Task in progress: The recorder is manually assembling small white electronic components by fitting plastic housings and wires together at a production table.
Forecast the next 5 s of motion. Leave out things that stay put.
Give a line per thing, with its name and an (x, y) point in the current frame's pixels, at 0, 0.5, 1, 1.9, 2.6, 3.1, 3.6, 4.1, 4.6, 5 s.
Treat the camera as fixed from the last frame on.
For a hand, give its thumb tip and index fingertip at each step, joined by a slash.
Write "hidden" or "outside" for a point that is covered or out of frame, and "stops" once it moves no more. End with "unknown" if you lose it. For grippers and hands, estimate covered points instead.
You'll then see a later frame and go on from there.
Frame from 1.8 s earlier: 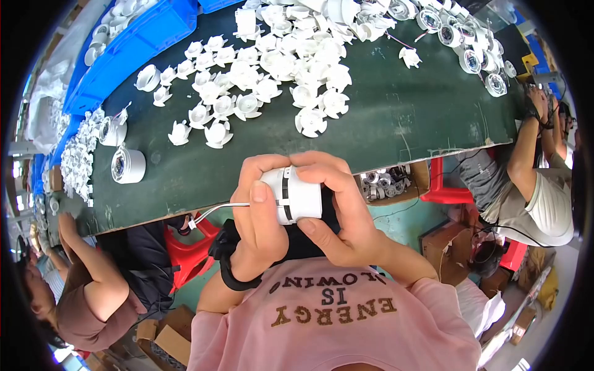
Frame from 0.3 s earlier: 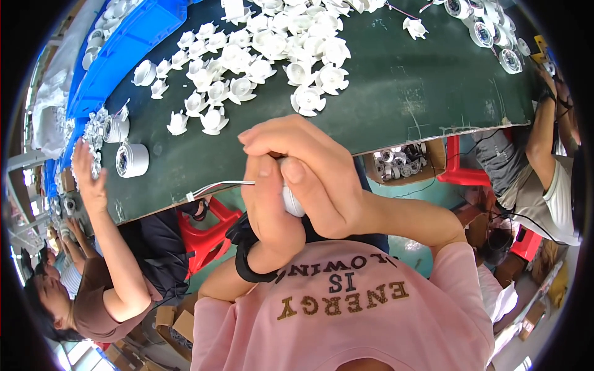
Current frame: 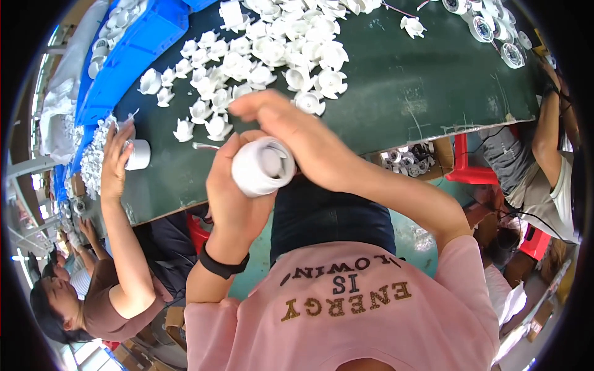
white wired motor base: (248, 171) (273, 129) (350, 8) (341, 10) (246, 53) (237, 93) (201, 119) (139, 181) (129, 179) (129, 179)
white ring housing: (272, 162) (277, 96) outside (308, 12) hidden hidden hidden hidden hidden hidden
white grille cover with tab: hidden hidden (91, 70) (105, 28) (214, 57) (211, 102) (183, 113) (151, 179) (141, 176) (141, 176)
white grille cover with tab: hidden hidden hidden (126, 34) (196, 43) (168, 78) stops
white wired motor base: hidden hidden hidden hidden hidden hidden hidden hidden outside (429, 16)
left hand: (228, 139)/(259, 132) (241, 93)/(291, 93) (101, 67)/(96, 72) (84, 22)/(102, 16) (187, 51)/(202, 33) (191, 106)/(196, 68) (198, 114)/(188, 88) (132, 177)/(141, 178) (173, 187)/(159, 168) (196, 168)/(186, 152)
right hand: (265, 117)/(239, 110) (288, 140)/(258, 82) (355, 0)/outside (328, 21)/outside (244, 78)/(250, 29) (236, 110)/(240, 73) (283, 131)/(274, 75) outside outside (434, 27)/(429, 3)

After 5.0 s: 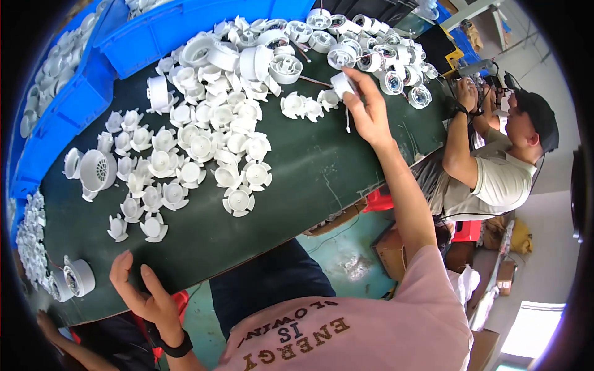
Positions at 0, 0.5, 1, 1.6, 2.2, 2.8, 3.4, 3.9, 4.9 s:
white grille cover with tab: (97, 171) (97, 171) (97, 171) (97, 171) (97, 171) (97, 171) (97, 171) (97, 171) (160, 217)
white wired motor base: (343, 85) (331, 89) (327, 108) (191, 299) (180, 270) (222, 288) (240, 306) (260, 245) (295, 279)
white fan impeller: (329, 99) (329, 99) (311, 116) (221, 285) (211, 250) hidden hidden hidden hidden
white ring housing: hidden hidden (256, 63) (265, 60) (225, 250) (246, 260) (254, 278) (235, 211) (241, 256)
left hand: (139, 268)/(127, 254) (141, 272)/(132, 258) (197, 280)/(169, 264) (207, 267)/(208, 246) (176, 242)/(180, 207) (201, 258)/(219, 232) (224, 286)/(228, 239) (275, 301)/(217, 220) (144, 202)/(152, 170)
right hand: (348, 95)/(345, 72) (337, 98)/(331, 75) (334, 118)/(328, 82) (274, 68)/(261, 41) (226, 259)/(230, 225) (236, 272)/(241, 234) (249, 294)/(221, 241) (231, 247)/(246, 171) (267, 276)/(259, 214)

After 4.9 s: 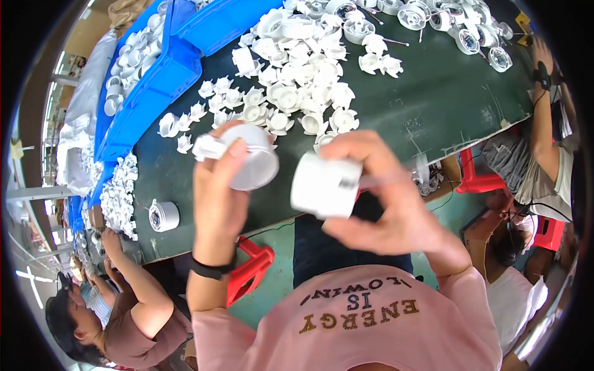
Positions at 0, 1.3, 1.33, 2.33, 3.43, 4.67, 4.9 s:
white grille cover with tab: (245, 157) (268, 181) (262, 176) (160, 213) stops
white wired motor base: (342, 188) (295, 187) (289, 188) (149, 215) stops
white wired motor base: hidden hidden hidden hidden (397, 59) (271, 211) (278, 207)
white fan impeller: hidden hidden hidden hidden (390, 70) (325, 223) (332, 209)
white ring housing: hidden hidden hidden hidden (278, 41) (297, 30) (296, 31)
left hand: (230, 138)/(240, 120) (294, 196)/(258, 153) (288, 192)/(256, 154) (174, 155)/(156, 142) (322, 192)/(309, 152) (272, 212)/(275, 185) (264, 210)/(284, 177)
right hand: (335, 213)/(329, 147) (310, 226)/(311, 168) (312, 228)/(309, 169) (417, 14)/(419, 1) (403, 66)/(389, 42) (295, 49)/(305, 15) (309, 40)/(288, 15)

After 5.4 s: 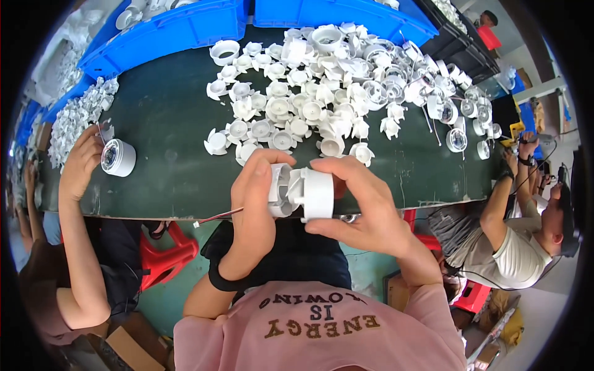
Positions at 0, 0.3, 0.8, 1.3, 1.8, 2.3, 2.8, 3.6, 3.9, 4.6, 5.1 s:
white wired motor base: (279, 190) (295, 200) (298, 216) (341, 135) (372, 99) (373, 92) (354, 161) (212, 156) (138, 140) (136, 132) (136, 132)
white ring housing: (317, 195) (326, 202) (330, 219) (346, 111) (360, 76) (359, 75) hidden hidden hidden hidden hidden
white grille cover with tab: hidden hidden hidden hidden (175, 12) outside (321, 153) (200, 140) (149, 145) (148, 140) (148, 140)
white wired motor base: hidden hidden hidden hidden hidden (459, 139) (459, 139) (459, 139) (457, 143) (403, 124) (401, 131)
left hand: (261, 162)/(287, 166) (289, 171)/(306, 180) (298, 192)/(313, 194) (338, 192)/(318, 95) (189, 4)/(176, 0) outside (328, 103)/(334, 128) (225, 141)/(216, 121) (135, 127)/(138, 129) (205, 170)/(197, 146) (205, 173)/(202, 150)
right hand: (311, 225)/(318, 161) (314, 233)/(324, 175) (310, 246)/(330, 191) (321, 161)/(344, 102) (359, 123)/(378, 79) (363, 115)/(382, 72) (355, 198)/(378, 139) (419, 160)/(436, 134) (450, 147)/(459, 133) (404, 134)/(409, 109) (405, 139)/(410, 114)

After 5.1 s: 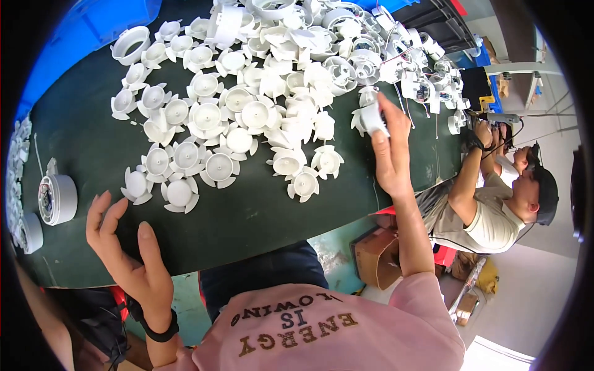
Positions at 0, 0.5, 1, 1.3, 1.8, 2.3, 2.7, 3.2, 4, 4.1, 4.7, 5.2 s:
white wired motor base: (374, 120) (371, 121) (375, 120) (373, 124) (368, 127) (304, 232) (235, 300) (215, 262) (292, 281) (299, 287) (225, 205) (326, 111)
white fan impeller: (360, 122) (360, 122) (360, 122) (360, 122) (356, 127) (283, 255) (264, 300) (243, 246) hidden hidden hidden hidden
white ring housing: (275, 1) (275, 1) (275, 1) (275, 1) (275, 1) (275, 1) (281, 1) (277, 216) (304, 258) (313, 265) (248, 180) (306, 133)
right hand: (380, 131)/(384, 97) (372, 132)/(379, 100) (380, 133)/(384, 99) (377, 137)/(379, 103) (367, 138)/(375, 102) (332, 235)/(291, 176) (293, 12)/outside (283, 230)/(276, 184) (295, 283)/(316, 241) (294, 295)/(321, 248) (268, 233)/(282, 149) (339, 123)/(302, 81)

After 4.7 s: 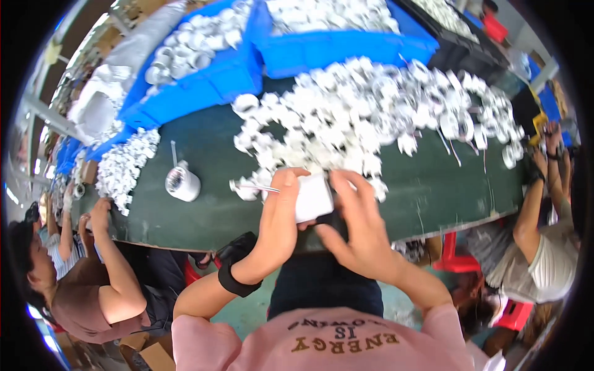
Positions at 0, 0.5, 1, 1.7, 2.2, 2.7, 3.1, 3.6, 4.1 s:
white wired motor base: (299, 199) (359, 147) (361, 142) (364, 185) (366, 261) (357, 254) (206, 196) (178, 182) (178, 182)
white ring housing: (318, 195) (347, 152) (340, 130) hidden hidden hidden hidden hidden hidden
white grille cover with tab: hidden (207, 72) (225, 71) (313, 196) (331, 251) (328, 240) (218, 198) (191, 187) (191, 187)
white wired motor base: hidden hidden hidden hidden hidden hidden hidden (458, 134) (474, 150)
left hand: (297, 178)/(307, 173) (227, 45)/(219, 45) (228, 82)/(231, 73) (336, 214)/(320, 148) (329, 251)/(334, 213) (340, 256)/(334, 208) (205, 190)/(208, 175) (167, 178)/(158, 167) (243, 221)/(237, 202)
right hand: (328, 235)/(338, 175) (371, 158)/(358, 135) (362, 185)/(340, 142) (356, 225)/(348, 157) (347, 287)/(367, 225) (340, 277)/(358, 224) (431, 125)/(426, 95) (456, 150)/(458, 109) (480, 155)/(477, 134)

